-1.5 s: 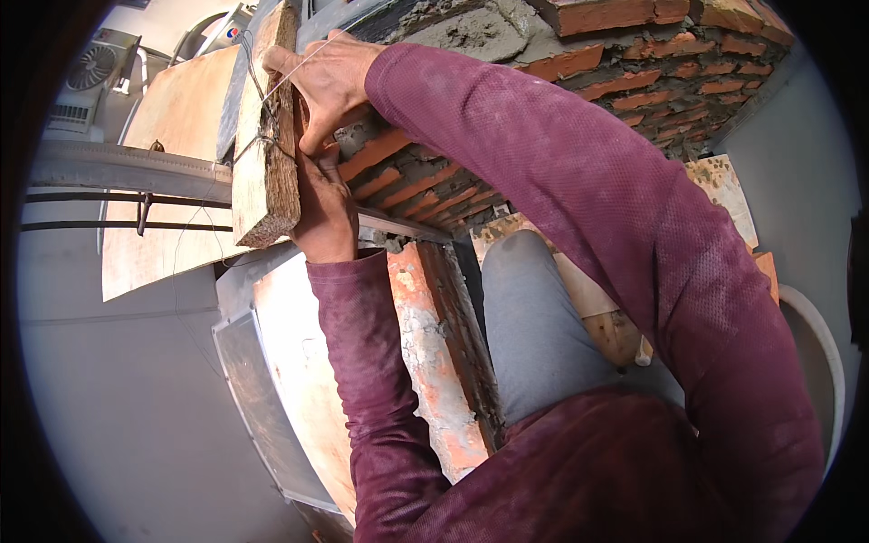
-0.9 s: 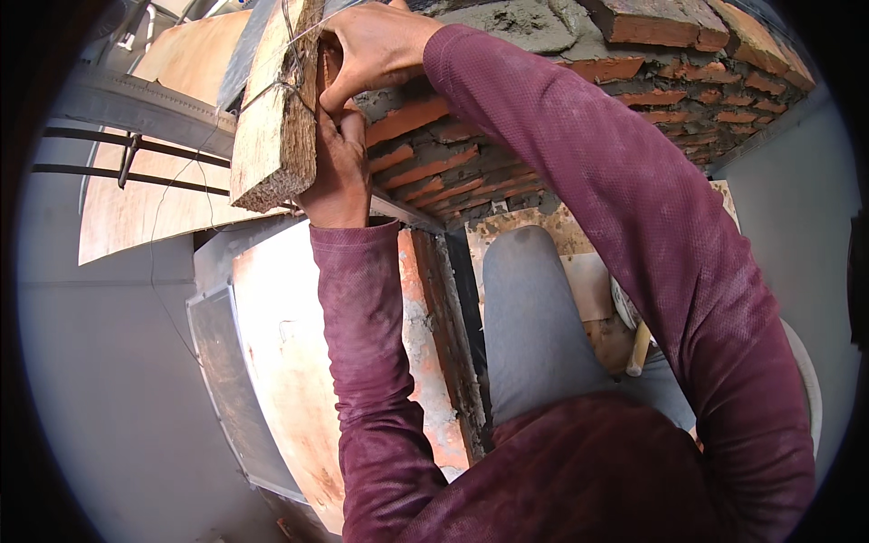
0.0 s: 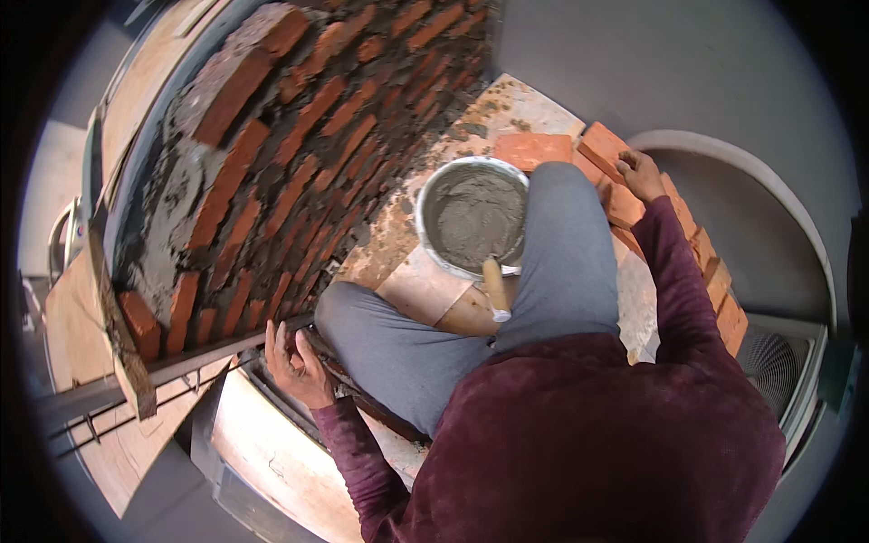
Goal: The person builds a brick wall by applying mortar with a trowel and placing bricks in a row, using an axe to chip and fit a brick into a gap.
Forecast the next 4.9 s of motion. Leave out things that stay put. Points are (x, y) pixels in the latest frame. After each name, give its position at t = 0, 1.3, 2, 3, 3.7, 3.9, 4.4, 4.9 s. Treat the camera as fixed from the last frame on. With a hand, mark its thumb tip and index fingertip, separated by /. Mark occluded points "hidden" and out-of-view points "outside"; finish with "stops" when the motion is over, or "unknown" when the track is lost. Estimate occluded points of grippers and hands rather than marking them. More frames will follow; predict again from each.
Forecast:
orange-red brick: (608, 152) (541, 46) (66, 217) (146, 245) (168, 206) (162, 198) (160, 224) (155, 227)
small axe: hidden hidden hidden hidden hidden hidden (625, 277) (74, 109)
left hand: (298, 335)/(281, 325) (375, 345)/(344, 332) (381, 367)/(348, 358) (319, 351)/(269, 344) (190, 254)/(145, 209) (188, 250)/(137, 207) (182, 233)/(141, 224) (180, 219)/(145, 224)
right hand: (616, 162)/(619, 155) (566, 58)/(526, 13) (92, 172)/(49, 189) (62, 169)/(54, 153) (618, 199)/(621, 199) (607, 292)/(610, 289) (622, 293)/(622, 293) outside

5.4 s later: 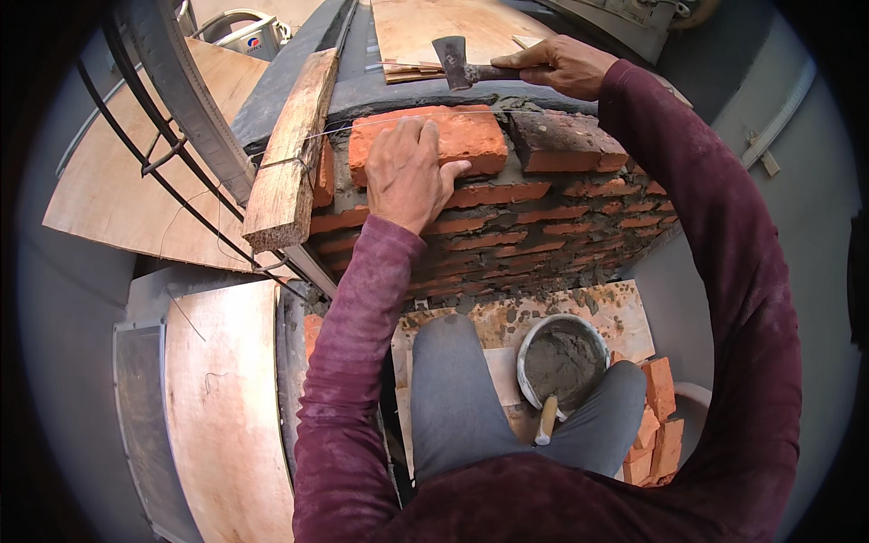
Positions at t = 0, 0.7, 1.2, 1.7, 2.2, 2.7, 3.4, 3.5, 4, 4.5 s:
small axe: (478, 68) (458, 89) (650, 433) (633, 447) (612, 462) (587, 478) stops
wooden-handled trowel: (549, 414) (549, 414) (549, 414) (549, 414) (549, 414) (594, 381) (563, 398) (581, 395) (732, 266) (602, 33)
left hand: (460, 164)/(432, 128) (463, 161)/(434, 132) (521, 319)/(512, 283) (531, 357)/(506, 342) (497, 330)/(503, 346) (546, 463)/(530, 423) outside outside/(470, 540) (418, 411)/(423, 407) (414, 188)/(353, 206)
right hand: (520, 75)/(490, 61) (509, 82)/(484, 70) (640, 446)/(647, 443) (573, 490)/(573, 493) (540, 394)/(555, 388) (601, 419)/(599, 403) (579, 436)/(569, 417) (594, 436)/(582, 422) (772, 354)/(747, 339) (728, 139)/(683, 124)

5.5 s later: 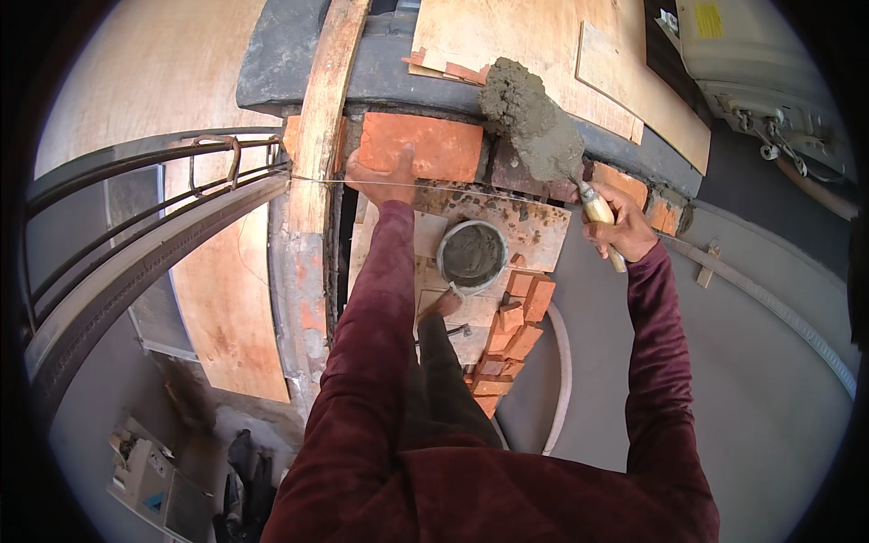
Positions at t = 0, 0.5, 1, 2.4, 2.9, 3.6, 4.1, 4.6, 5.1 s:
wooden-handled trowel: (557, 152) (514, 128) (536, 147) (463, 116) (503, 161) (415, 138) (412, 149) (431, 149) (407, 144)
left hand: (410, 146)/(362, 150) (409, 149)/(362, 151) (407, 151)/(363, 148) (426, 363)/(412, 339) (363, 364)/(360, 354) (354, 374)/(355, 360) (344, 366)/(352, 361) (370, 318)/(379, 310) (381, 345)/(382, 333)
right hand: (586, 234)/(574, 197) (552, 191)/(544, 154) (566, 186)/(550, 150) (519, 147)/(512, 120) (534, 206)/(537, 199) (410, 209)/(421, 196) (389, 208)/(400, 197) (412, 222)/(427, 197) (394, 224)/(408, 190)

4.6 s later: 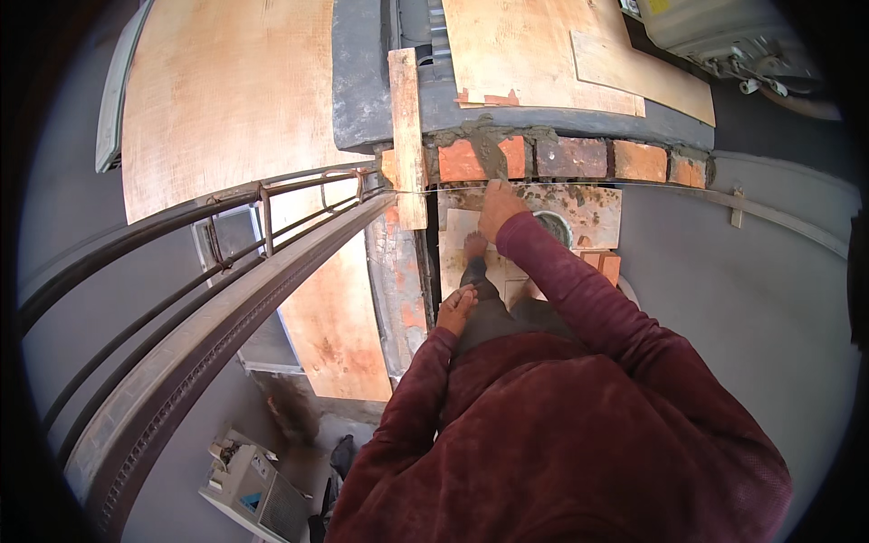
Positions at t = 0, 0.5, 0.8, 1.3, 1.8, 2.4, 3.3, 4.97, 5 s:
wooden-handled trowel: (490, 157) (473, 157) (494, 152) (465, 146) (590, 255) (542, 257) (580, 266) (546, 174) (542, 175)
left hand: (467, 291)/(473, 287) (478, 312)/(478, 306) (487, 320)/(482, 310) (500, 317)/(491, 305) (509, 337)/(494, 310) (492, 362)/(487, 344) (494, 330)/(487, 315) (422, 356)/(422, 348) (421, 353)/(414, 342)
right hand: (488, 210)/(495, 191) (476, 213)/(481, 189) (524, 175)/(529, 165) (493, 163)/(506, 158) (611, 284)/(616, 276) (538, 272)/(539, 272) (601, 302)/(601, 291) (557, 210)/(561, 205) (555, 210)/(560, 206)

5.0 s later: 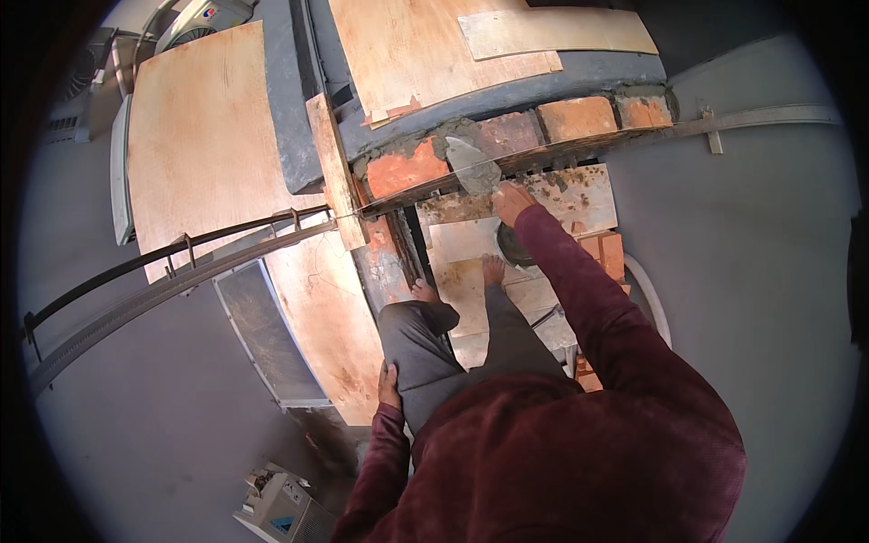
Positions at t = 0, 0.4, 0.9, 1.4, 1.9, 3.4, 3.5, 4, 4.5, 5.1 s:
wooden-handled trowel: (474, 166) (471, 148) (447, 164) (475, 171) (452, 181) (410, 216) (400, 232) (407, 186) (437, 166) (549, 259)
left hand: (390, 363)/(392, 355) (409, 351)/(373, 347) (411, 335)/(363, 327) (387, 320)/(361, 310) (378, 320)/(359, 311) (371, 318)/(355, 308) (371, 317)/(355, 308) (375, 316)/(360, 308) (376, 313)/(362, 306) (369, 334)/(359, 326)
right hand: (496, 197)/(504, 192) (490, 183)/(497, 179) (449, 195)/(447, 205) (486, 211)/(496, 210) (465, 210)/(460, 212) (426, 212)/(406, 214) (413, 234)/(394, 244) (413, 216)/(427, 215) (450, 202)/(465, 200) (555, 284)/(563, 277)

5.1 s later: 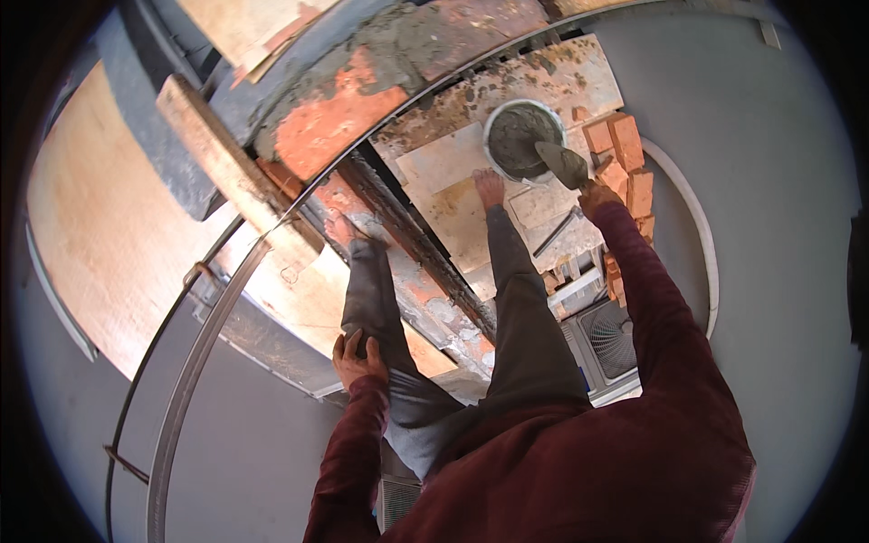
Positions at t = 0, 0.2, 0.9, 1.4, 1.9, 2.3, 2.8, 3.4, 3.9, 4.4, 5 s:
wooden-handled trowel: (566, 167) (560, 142) (516, 165) (545, 203) (307, 150) (433, 214) (338, 165) (342, 151) (381, 147) (512, 153) (468, 103)
left hand: (374, 341)/(358, 332) (371, 349)/(353, 341) (382, 360)/(355, 344) (382, 334)/(361, 323) (403, 321)/(382, 308) (395, 322)/(377, 316) (392, 324)/(380, 321) (383, 319)/(374, 316) (378, 326)/(367, 321) (353, 172)/(341, 179) (341, 145)/(328, 163)
right hand: (582, 198)/(588, 187) (572, 163)/(579, 165) (519, 190)/(522, 179) (589, 265)/(586, 244) (388, 194)/(377, 172) (512, 261)/(515, 211) (388, 205)/(402, 187) (387, 196)/(405, 180) (421, 169)/(409, 159) (548, 217)/(555, 186) (509, 174)/(512, 140)

